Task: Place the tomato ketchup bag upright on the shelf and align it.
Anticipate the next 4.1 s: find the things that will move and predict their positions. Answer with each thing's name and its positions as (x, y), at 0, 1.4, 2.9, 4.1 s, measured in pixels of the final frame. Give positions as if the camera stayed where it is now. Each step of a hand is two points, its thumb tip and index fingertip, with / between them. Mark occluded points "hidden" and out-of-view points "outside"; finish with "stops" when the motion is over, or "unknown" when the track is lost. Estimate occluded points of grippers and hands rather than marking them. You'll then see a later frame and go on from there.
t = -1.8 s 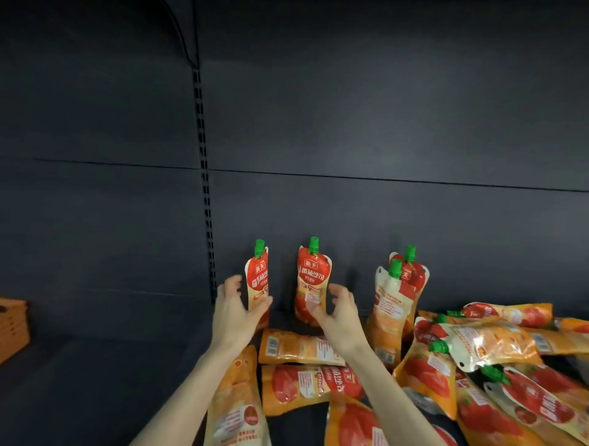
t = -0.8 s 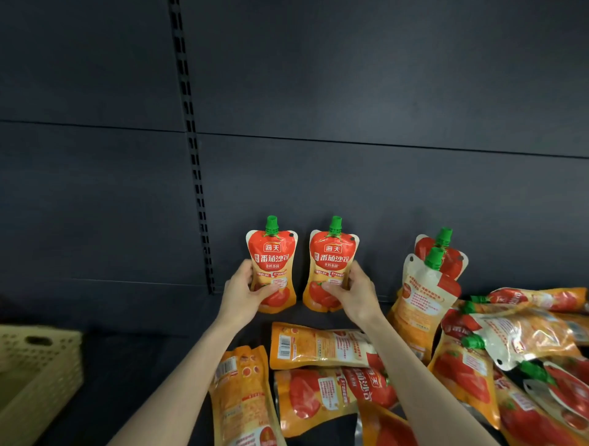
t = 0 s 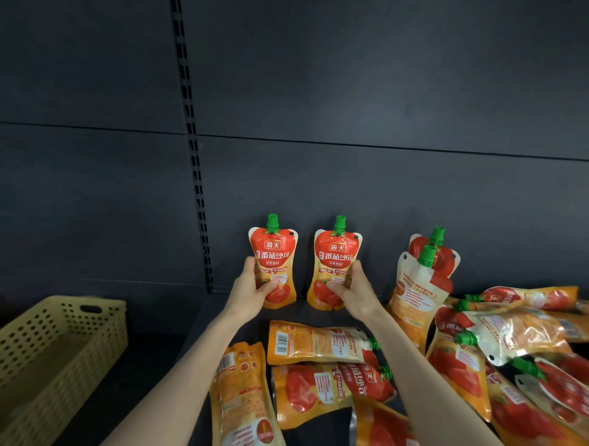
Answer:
tomato ketchup pouch with green cap: (333, 267) (336, 244) stops
tomato ketchup pouch with green cap: (417, 299) (441, 305) (357, 280) (376, 288)
tomato ketchup pouch with green cap: (441, 260) (443, 282) (395, 277) (402, 278)
left hand: (278, 279)/(266, 259) (448, 298)/(420, 276) (342, 279)/(335, 263) (341, 293)/(326, 276)
right hand: (326, 279)/(339, 261) (441, 271)/(440, 262) (380, 281)/(388, 265) (386, 292)/(397, 272)

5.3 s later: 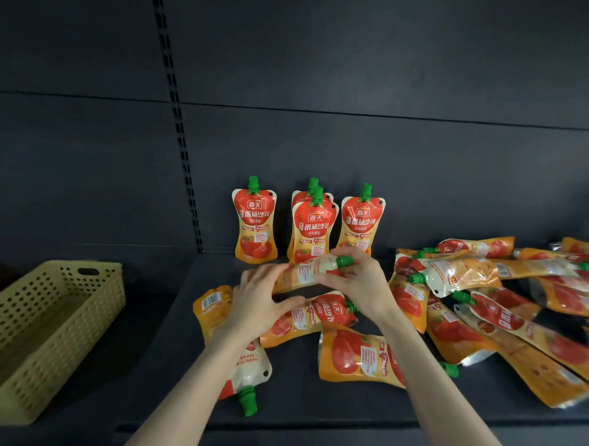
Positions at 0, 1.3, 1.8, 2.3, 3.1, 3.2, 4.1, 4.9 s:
tomato ketchup pouch with green cap: (304, 273) (271, 260) (268, 252) (265, 245) (282, 261) stops
tomato ketchup pouch with green cap: (306, 318) (315, 272) (317, 256) (317, 252) (335, 260) stops
tomato ketchup pouch with green cap: (230, 345) (230, 345) (230, 345) (230, 345) (230, 338) (230, 338) (275, 381) (259, 361)
tomato ketchup pouch with green cap: (368, 357) (368, 357) (368, 357) (368, 357) (368, 357) (368, 353) (334, 350) (347, 362)
left hand: (303, 293)/(287, 259) (264, 258)/(271, 253) (271, 264)/(258, 241) (268, 259)/(257, 235) (256, 309)/(229, 289) (260, 329)/(226, 309) (290, 394)/(251, 341) (253, 362)/(231, 305)
right hand: (315, 274)/(328, 249) (307, 249)/(310, 203) (310, 259)/(319, 233) (313, 261)/(324, 238) (332, 301)/(338, 285) (340, 322)/(346, 303) (342, 367)/(346, 330) (361, 382)/(345, 317)

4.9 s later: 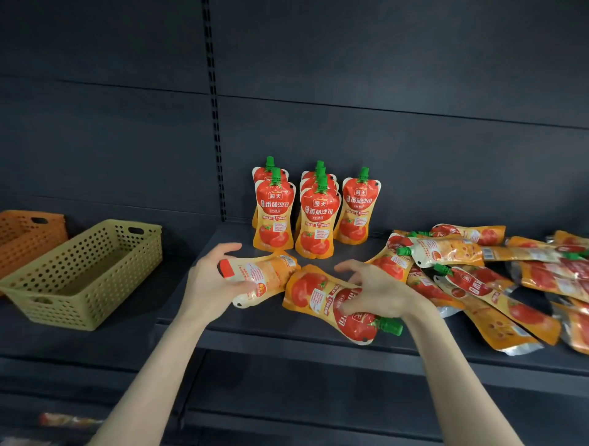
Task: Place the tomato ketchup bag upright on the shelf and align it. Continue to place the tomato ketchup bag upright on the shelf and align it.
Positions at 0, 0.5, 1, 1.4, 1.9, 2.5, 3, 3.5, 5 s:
tomato ketchup pouch with green cap: (259, 278) (266, 247) (279, 247) (277, 248) (275, 249) (274, 246) (275, 236) stops
tomato ketchup pouch with green cap: (331, 303) (332, 261) (325, 251) (319, 253) (327, 250) (327, 248) (329, 241) (326, 239) (325, 238)
tomato ketchup pouch with green cap: (391, 265) (391, 265) (391, 265) (391, 265) (391, 265) (391, 265) (391, 265) (391, 265) (395, 250)
tomato ketchup pouch with green cap: (445, 253) (445, 253) (445, 253) (445, 253) (445, 253) (445, 253) (445, 253) (445, 253) (434, 252)
left hand: (256, 285)/(243, 243) (266, 234)/(260, 218) (283, 241)/(275, 226) (282, 266)/(281, 251) (281, 269)/(270, 237) (283, 275)/(266, 245) (279, 262)/(268, 246) (277, 261)/(267, 243) (414, 251)/(394, 239)
right hand: (335, 307)/(331, 265) (331, 254)/(337, 212) (320, 225)/(338, 180) (306, 246)/(320, 227) (319, 269)/(326, 253) (319, 269)/(333, 255) (324, 263)/(337, 250) (323, 261)/(335, 245) (450, 244)/(447, 237)

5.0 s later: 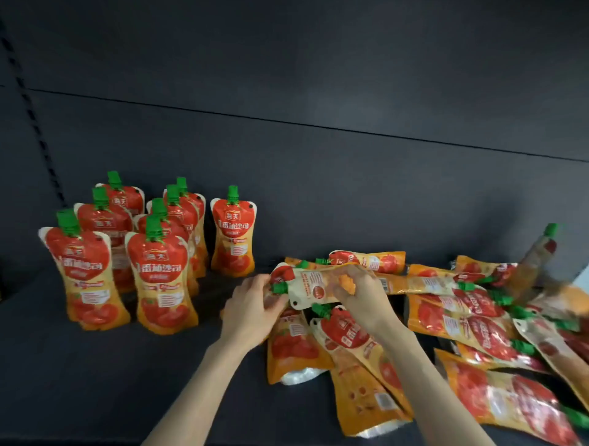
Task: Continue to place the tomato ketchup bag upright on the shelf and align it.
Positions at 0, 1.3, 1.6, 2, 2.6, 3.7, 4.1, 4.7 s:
tomato ketchup pouch with green cap: (274, 287) (275, 283) (267, 264) (253, 263) (247, 256) (244, 256) (239, 254) (236, 253)
tomato ketchup pouch with green cap: (322, 286) (317, 256) (316, 242) (315, 255) (319, 258) (343, 254) (339, 256) (361, 250)
tomato ketchup pouch with green cap: (300, 264) (300, 264) (300, 264) (300, 264) (300, 264) (300, 264) (300, 264) (320, 272)
left hand: (286, 291)/(271, 274) (280, 269)/(272, 266) (267, 259)/(256, 245) (255, 256)/(242, 244) (254, 258)/(239, 237) (249, 262)/(223, 257) (242, 260)/(228, 246) (295, 275)/(289, 262)
right hand: (329, 281)/(329, 270) (311, 269)/(312, 245) (320, 238)/(310, 235) (306, 258)/(312, 244) (313, 261)/(321, 241) (334, 262)/(345, 241) (332, 264)/(341, 243) (352, 256)/(363, 237)

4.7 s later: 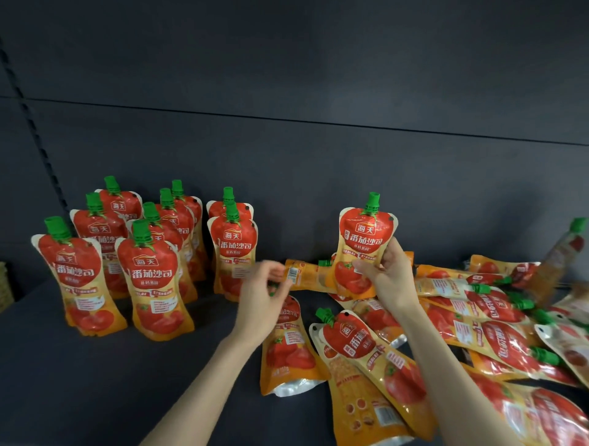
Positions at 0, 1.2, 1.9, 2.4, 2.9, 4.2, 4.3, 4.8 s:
tomato ketchup pouch with green cap: (361, 252) (355, 235) (336, 245) (324, 251) (325, 258) (314, 264) stops
tomato ketchup pouch with green cap: (313, 277) (307, 238) (293, 241) (293, 239) (293, 240) (287, 232) stops
tomato ketchup pouch with green cap: (289, 348) (289, 348) (289, 348) (289, 348) (289, 348) (282, 350) (275, 355) (254, 365)
left hand: (291, 279)/(286, 266) (290, 239)/(297, 240) (293, 245)/(277, 228) (291, 244)/(286, 230) (287, 242)/(284, 230) (289, 327)/(252, 296) (284, 333)/(250, 302) (273, 352)/(242, 340)
right hand: (352, 259)/(364, 238) (350, 240)/(361, 227) (332, 249)/(342, 234) (321, 257)/(331, 239) (321, 263)/(329, 241) (310, 271)/(319, 256) (308, 272)/(316, 257) (334, 314)/(348, 294)

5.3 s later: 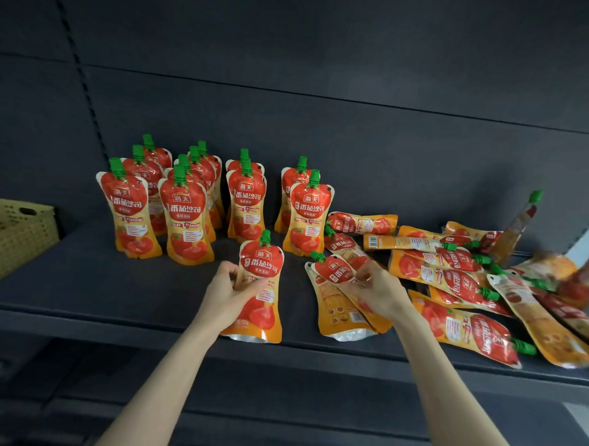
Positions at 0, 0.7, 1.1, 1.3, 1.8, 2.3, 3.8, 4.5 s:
tomato ketchup pouch with green cap: (257, 292) (196, 247) (176, 245) (179, 244) (174, 239) stops
tomato ketchup pouch with green cap: (353, 288) (257, 243) (233, 245) (234, 245) (227, 238) (231, 239) (238, 236) (238, 236)
tomato ketchup pouch with green cap: (335, 305) (335, 305) (335, 305) (335, 305) (335, 305) (335, 305) (321, 302) (304, 289)
tomato ketchup pouch with green cap: (348, 250) (348, 250) (348, 250) (348, 250) (348, 250) (348, 250) (356, 267) (353, 288)
left hand: (267, 277)/(247, 270) (202, 248)/(195, 233) (182, 266)/(174, 240) (181, 269)/(175, 243) (174, 264)/(167, 241) (173, 266)/(167, 245) (333, 293)/(306, 288) (311, 286)/(302, 272)
right hand: (337, 282)/(356, 274) (251, 242)/(271, 226) (230, 265)/(251, 242) (231, 271)/(250, 250) (226, 264)/(244, 250) (227, 265)/(248, 251) (352, 269)/(364, 279) (342, 304)/(353, 295)

